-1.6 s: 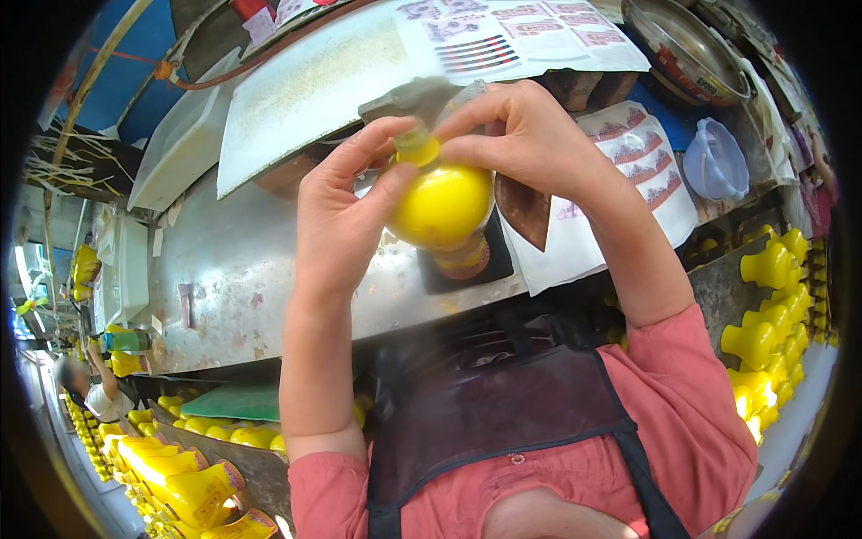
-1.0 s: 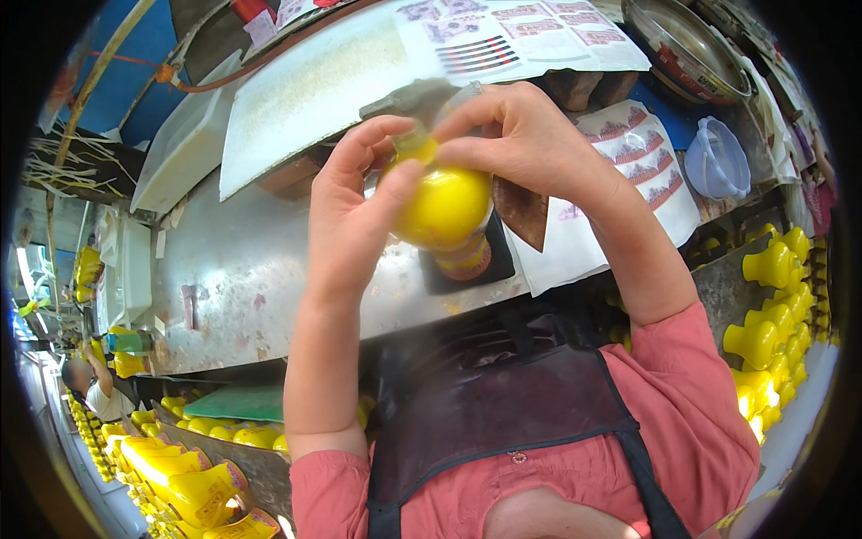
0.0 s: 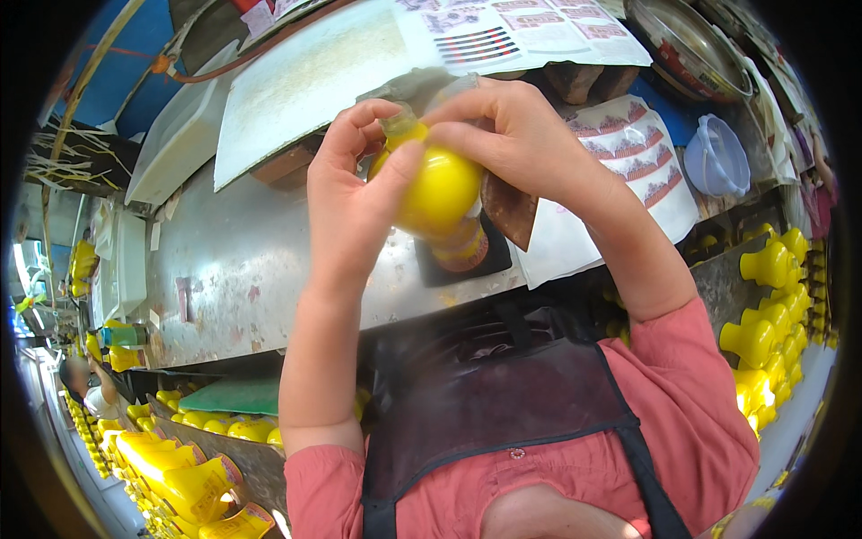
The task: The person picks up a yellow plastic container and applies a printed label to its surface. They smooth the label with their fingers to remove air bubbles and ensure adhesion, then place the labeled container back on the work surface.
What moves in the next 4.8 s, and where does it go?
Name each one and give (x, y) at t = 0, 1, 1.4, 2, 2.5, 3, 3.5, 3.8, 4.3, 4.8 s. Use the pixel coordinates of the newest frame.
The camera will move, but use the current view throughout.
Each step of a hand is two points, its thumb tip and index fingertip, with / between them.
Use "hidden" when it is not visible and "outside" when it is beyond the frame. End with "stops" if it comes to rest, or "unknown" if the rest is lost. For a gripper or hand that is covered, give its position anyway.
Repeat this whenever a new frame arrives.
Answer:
yellow vase-shaped bottle: (434, 191) (445, 207) (439, 235) (448, 205) (439, 192) (436, 199) (438, 199) (435, 189) (443, 195) (444, 194)
brown scraper card: (510, 213) hidden hidden hidden (524, 223) (522, 215) (529, 215) hidden hidden hidden
left hand: (411, 138)/(401, 113) (427, 176)/(411, 164) (425, 193)/(411, 181) (433, 165)/(415, 151) (411, 139)/(410, 111) (413, 166)/(411, 121) (421, 164)/(412, 119) (426, 144)/(414, 128) (428, 163)/(417, 148) (424, 172)/(403, 157)
right hand: (441, 138)/(431, 125) (456, 264)/(442, 248) (467, 251)/(460, 229) (466, 243)/(456, 226) (452, 148)/(438, 130) (439, 160)/(433, 134) (447, 156)/(437, 133) (460, 221)/(428, 201) (462, 251)/(437, 236) (469, 246)/(442, 237)

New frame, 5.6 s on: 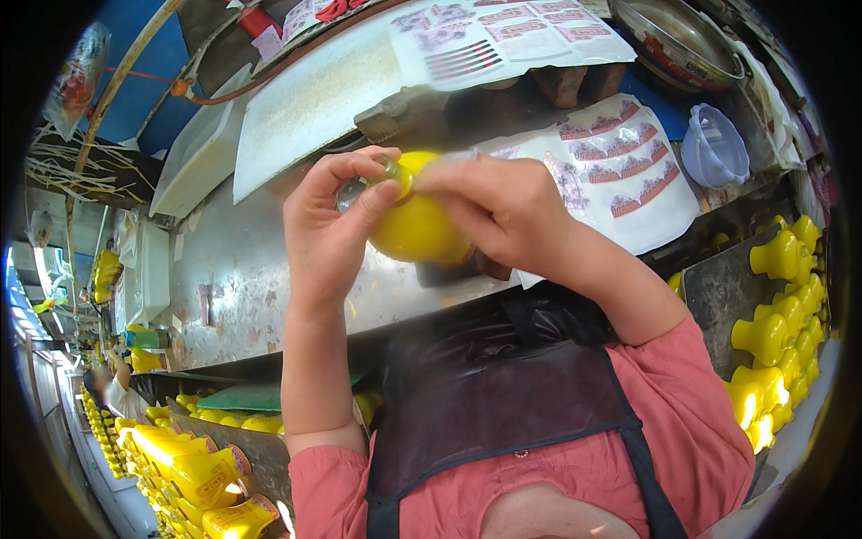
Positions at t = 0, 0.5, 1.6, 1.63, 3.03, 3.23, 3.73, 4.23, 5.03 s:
yellow vase-shaped bottle: (419, 216) (400, 214) (450, 217) (453, 219) (238, 481) (246, 481) stops
yellow vase-shaped bottle: hidden hidden hidden hidden hidden hidden hidden (762, 336) (738, 288)
brown scraper card: hidden (489, 246) (506, 270) (506, 279) (488, 223) (485, 236) (625, 277) (760, 361) (754, 355)
left hand: (396, 186)/(381, 171) (350, 162)/(346, 150) (395, 201)/(382, 189) (400, 200)/(385, 190) (198, 502)/(198, 508) (191, 518)/(188, 523) (283, 290)/(275, 286) (420, 197)/(424, 186) (548, 246)/(558, 221)
right hand: (446, 199)/(422, 182) (420, 170)/(398, 156) (449, 188)/(424, 168) (454, 199)/(430, 181) (400, 172)/(395, 173) (394, 185)/(389, 184) (622, 184)/(596, 181) (793, 322)/(805, 329) (775, 293)/(779, 297)

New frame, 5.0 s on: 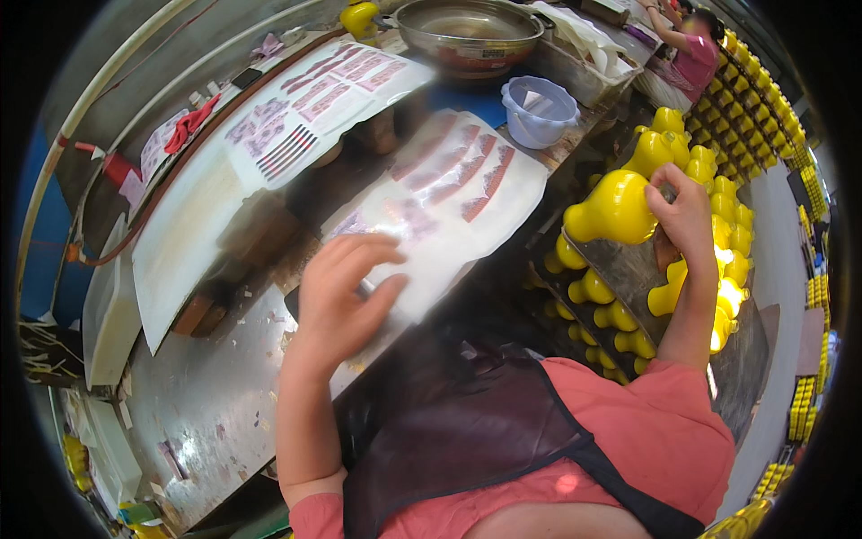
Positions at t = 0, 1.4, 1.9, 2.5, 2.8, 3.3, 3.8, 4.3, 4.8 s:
yellow vase-shaped bottle: (613, 210) (293, 268) (286, 274) (280, 267) stops
brown scraper card: (664, 249) (375, 331) (457, 274) (469, 286) (476, 294) (490, 309) (447, 284) (415, 312) (420, 273)
curved red patterned label strip: (490, 185) (490, 185) (490, 185) (499, 181) (503, 194) (409, 242) (339, 292) (313, 322) (309, 317)
left hand: (402, 281)/(398, 257) (308, 281)/(261, 274) (300, 293)/(266, 280) (289, 302)/(249, 294) (324, 301)/(288, 280) (410, 255)/(394, 238) (325, 292)/(317, 277) (295, 331)/(282, 312) (277, 336)/(267, 330)
right hand: (650, 189)/(658, 190) (326, 294)/(319, 238) (427, 244)/(421, 237) (509, 252)/(498, 225) (515, 239)/(506, 228) (437, 252)/(409, 240) (394, 297)/(386, 296) (354, 316)/(327, 303) (358, 293)/(362, 289)

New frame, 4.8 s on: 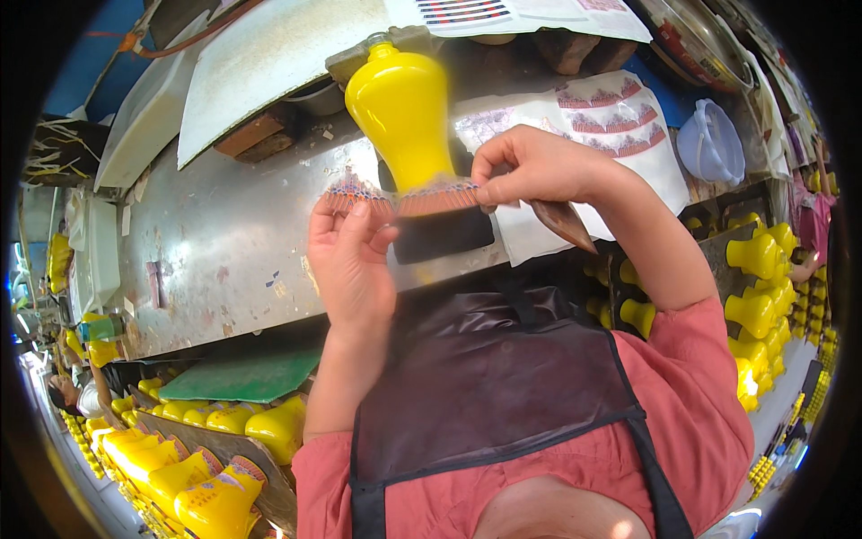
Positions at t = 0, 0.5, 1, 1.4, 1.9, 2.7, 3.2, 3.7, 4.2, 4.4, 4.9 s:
brown scraper card: (563, 224) (531, 217) (500, 252) (497, 250) (511, 240) (496, 253) (495, 253) (513, 172) (423, 192) (425, 198) (451, 162)
curved red patterned label strip: (411, 201) (431, 199) (434, 206) (437, 207) (436, 201) (435, 199) (435, 201) (440, 196) (427, 199) (424, 204) (433, 195)
left hand: (357, 204)/(344, 190) (360, 202)/(342, 180) (413, 196)/(377, 160) (418, 197)/(382, 162) (398, 191)/(379, 157) (414, 185)/(385, 151) (413, 189)/(386, 156) (414, 196)/(387, 150) (419, 201)/(384, 150) (427, 225)/(392, 177) (442, 237)/(400, 189)
right hand: (484, 203)/(487, 199) (478, 157)/(474, 132) (452, 195)/(454, 124) (453, 194)/(456, 126) (465, 176)/(456, 128) (450, 185)/(454, 125) (454, 183)/(459, 131) (505, 120)/(490, 127) (437, 197)/(415, 177) (450, 189)/(427, 164) (462, 168)/(456, 138)

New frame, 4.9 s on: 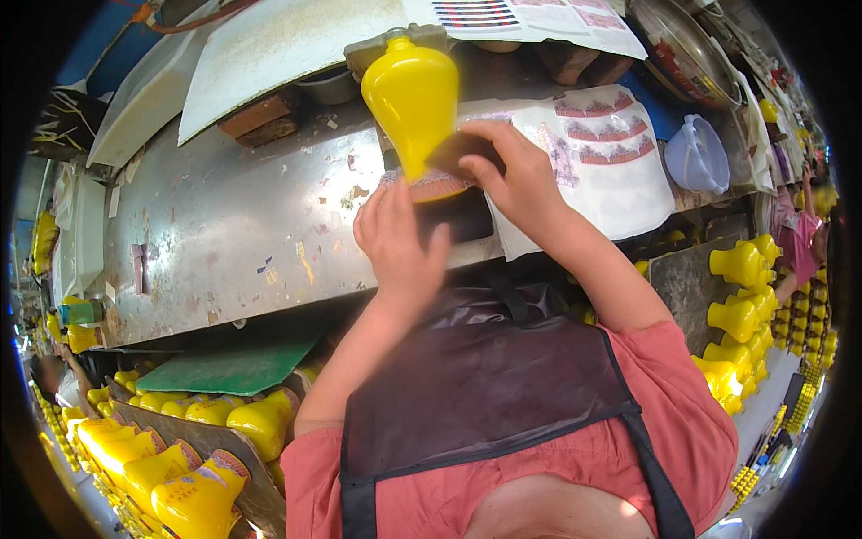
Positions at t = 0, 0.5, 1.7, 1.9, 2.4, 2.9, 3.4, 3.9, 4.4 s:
brown scraper card: (458, 154) hidden (470, 282) (478, 274) (461, 237) (468, 236) (477, 234) (497, 225) (494, 238)
curved red patterned label strip: (434, 187) (436, 176) (435, 182) (435, 183) (435, 182) (442, 171) (443, 176) (431, 186) (437, 181)
left hand: (441, 229)/(404, 179) (432, 220)/(396, 173) (444, 230)/(407, 180) (443, 230)/(406, 180) (439, 230)/(403, 179) (442, 215)/(408, 173) (420, 201)/(401, 141) (445, 192)/(392, 116) (436, 185)/(379, 128)
right hand: (467, 161)/(465, 131) (444, 223)/(408, 211) (464, 230)/(467, 168) (466, 228)/(464, 171) (434, 194)/(464, 119) (437, 188)/(467, 110) (443, 191)/(461, 107) (453, 173)/(456, 141) (457, 175)/(464, 183)

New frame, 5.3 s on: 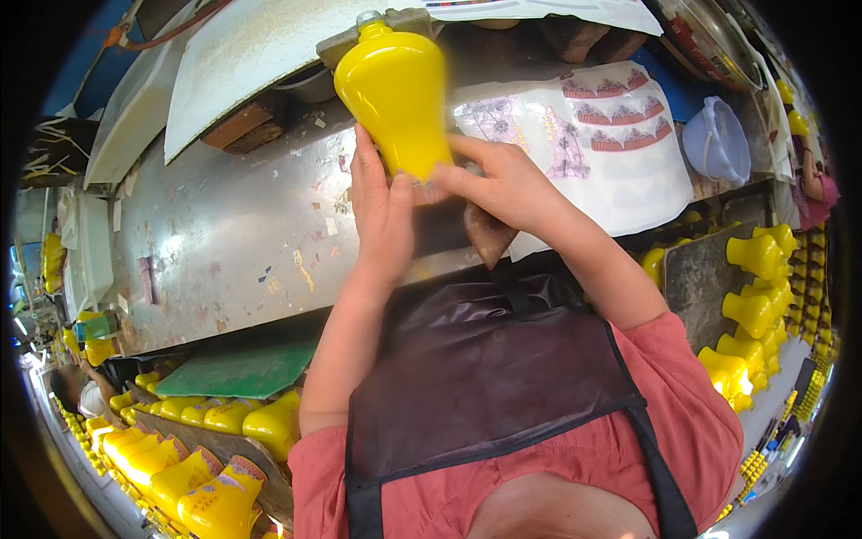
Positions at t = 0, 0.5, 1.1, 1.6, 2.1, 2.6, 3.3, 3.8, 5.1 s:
brown scraper card: (488, 234) (489, 235) (483, 237) (485, 235) (483, 238) (497, 150) (434, 174) (407, 167) (454, 200)
left hand: (403, 178)/(361, 124) (404, 182)/(370, 125) (419, 169)/(371, 117) (408, 176)/(363, 128) (415, 172)/(363, 128) (409, 185)/(355, 137) (427, 202)/(374, 138) (439, 184)/(376, 137) (428, 182)/(364, 114)
right hand: (438, 172)/(434, 149) (438, 170)/(434, 149) (447, 163)/(435, 147) (445, 170)/(436, 131) (441, 172)/(431, 134) (495, 122)/(475, 111) (457, 173)/(437, 149) (427, 176)/(405, 157) (465, 202)/(459, 164)

